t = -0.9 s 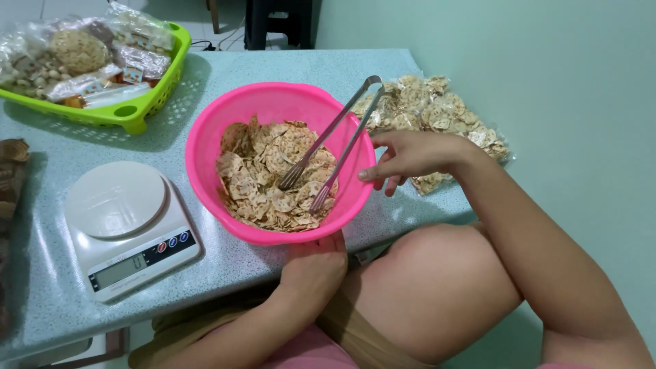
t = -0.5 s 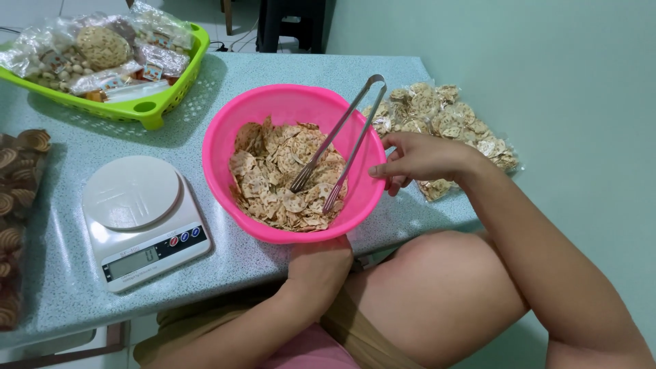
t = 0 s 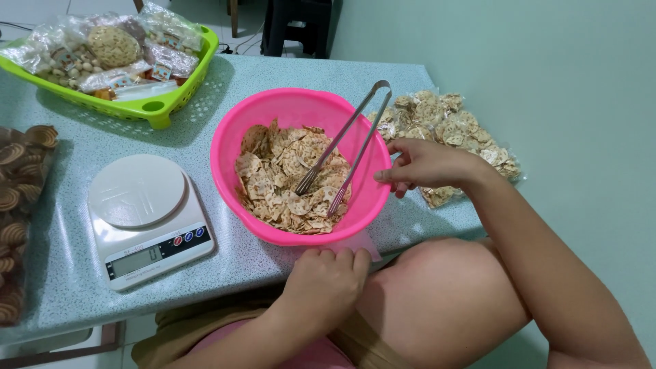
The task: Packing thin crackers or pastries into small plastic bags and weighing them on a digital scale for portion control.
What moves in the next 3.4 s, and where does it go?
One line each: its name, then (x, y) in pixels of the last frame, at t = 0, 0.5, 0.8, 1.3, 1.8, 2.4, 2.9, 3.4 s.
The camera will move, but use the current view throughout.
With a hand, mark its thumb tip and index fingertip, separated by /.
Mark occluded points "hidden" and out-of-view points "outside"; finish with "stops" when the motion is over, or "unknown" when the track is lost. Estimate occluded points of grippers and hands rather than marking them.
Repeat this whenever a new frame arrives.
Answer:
small clear plastic bag: (354, 247) (336, 253) (299, 192) (301, 193) (328, 250) (313, 214) (321, 204) (326, 205)
left hand: (355, 261)/(352, 270) (292, 236)/(295, 222) (220, 194)/(226, 173) (221, 189)/(230, 190) (313, 244)/(317, 221) (301, 221)/(290, 231) (294, 227)/(297, 228) (294, 234)/(297, 214)
right hand: (375, 176)/(375, 168) (355, 269)/(329, 232) (356, 199)/(346, 196) (364, 171)/(357, 183) (343, 222)/(326, 214) (351, 168)/(339, 147) (361, 164)/(364, 159) (356, 168)/(362, 155)

